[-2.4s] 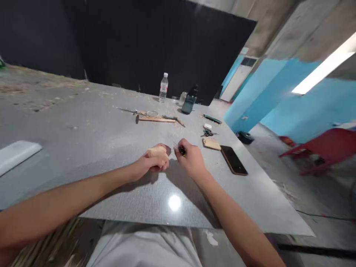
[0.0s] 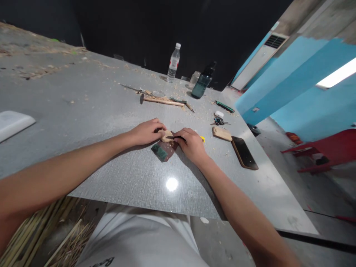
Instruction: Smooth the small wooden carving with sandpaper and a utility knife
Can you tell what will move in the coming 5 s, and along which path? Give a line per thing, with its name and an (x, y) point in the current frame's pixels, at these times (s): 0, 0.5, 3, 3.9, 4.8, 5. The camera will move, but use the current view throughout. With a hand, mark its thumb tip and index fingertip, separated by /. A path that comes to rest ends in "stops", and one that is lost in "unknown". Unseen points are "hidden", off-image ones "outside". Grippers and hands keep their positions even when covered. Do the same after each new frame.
small wooden carving: (167, 136) (165, 136) (165, 136) (166, 135) (158, 112) (151, 98)
yellow utility knife: (189, 138) (197, 138) (192, 142) (188, 143) (199, 144) (199, 144)
curled brown sandpaper with green backing: (165, 150) (165, 150) (165, 150) (165, 150) (165, 150) (164, 140)
left hand: (164, 133)/(166, 133) (158, 109)/(165, 111) (186, 113)/(202, 85) (160, 138)/(163, 133) (154, 116)/(153, 112) (147, 104)/(145, 103)
right hand: (177, 137)/(172, 138) (185, 136)/(182, 137) (206, 65)/(172, 72) (188, 145)/(184, 144) (179, 148)/(177, 142) (162, 158)/(155, 152)

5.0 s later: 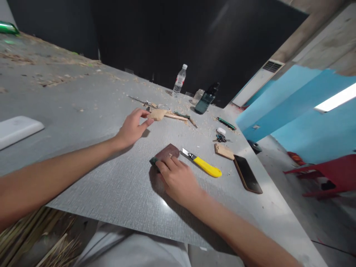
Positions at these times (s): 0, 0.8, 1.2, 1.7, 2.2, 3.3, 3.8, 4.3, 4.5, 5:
small wooden carving: (158, 114) (152, 109) (144, 99) (140, 96) (142, 94) (134, 89) (113, 66) (128, 79) (128, 79) (154, 111)
curled brown sandpaper with green backing: (166, 155) (176, 125) (180, 113) (135, 151) (164, 122) (161, 122) (134, 122) (147, 113) (141, 128) (156, 146)
left hand: (153, 119)/(151, 117) (150, 116)/(148, 115) (142, 106)/(141, 106) (139, 103)/(137, 103) (140, 104)/(137, 102) (135, 99)/(132, 97) (116, 82)/(115, 80) (130, 93)/(126, 89) (130, 93)/(127, 89) (154, 119)/(153, 112)

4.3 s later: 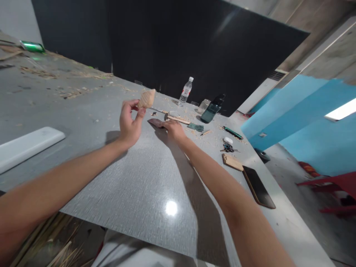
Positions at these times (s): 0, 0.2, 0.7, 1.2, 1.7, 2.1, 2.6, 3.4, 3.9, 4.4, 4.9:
small wooden carving: (147, 99) (149, 98) (170, 124) (175, 154) (172, 156) (171, 156) (171, 167) stops
yellow utility knife: (212, 176) (212, 176) (212, 176) (205, 168) (208, 167) (190, 169) (200, 168) (186, 175) (197, 173) stops
curled brown sandpaper with green backing: (156, 123) (152, 138) (166, 155) (181, 157) stops
left hand: (145, 107)/(140, 103) (146, 108)/(142, 103) (166, 131)/(164, 124) (173, 154)/(170, 151) (170, 159)/(170, 150) (171, 162)/(173, 154) (170, 175)/(177, 163) (173, 164)/(176, 163) stops
right hand: (167, 129)/(160, 128) (168, 143)/(158, 143) (184, 167)/(172, 162) (201, 166)/(200, 162) (208, 170)/(205, 169) (192, 175)/(186, 175) (202, 172)/(195, 170) (181, 177)/(180, 176) (185, 171)/(181, 172) (181, 170)/(180, 172) (180, 170)/(181, 172)

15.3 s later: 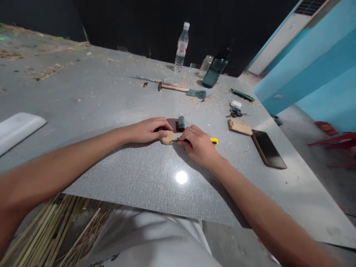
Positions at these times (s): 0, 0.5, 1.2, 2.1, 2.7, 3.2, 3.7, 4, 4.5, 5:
small wooden carving: (169, 138) (168, 138) (166, 137) (169, 138) (169, 137) (170, 123) (169, 122) (163, 119) (166, 120) (168, 125)
yellow utility knife: (196, 140) (194, 139) (192, 138) (202, 139) (202, 137) (207, 134) (205, 133) (202, 132) (210, 131) (194, 130)
left hand: (169, 134)/(172, 133) (169, 134)/(172, 133) (168, 134)/(172, 134) (169, 134)/(173, 133) (167, 145)/(175, 134) (169, 129)/(173, 116) (173, 130)/(171, 118) (174, 127)/(161, 117) (173, 124)/(166, 119) (178, 132)/(168, 130)
right hand: (181, 140)/(181, 145) (179, 140)/(178, 146) (179, 140)/(177, 145) (189, 135)/(189, 139) (190, 133)/(191, 137) (197, 127)/(197, 133) (195, 128)/(199, 129) (193, 130)/(194, 126) (207, 119)/(204, 128) (190, 129)/(186, 137)

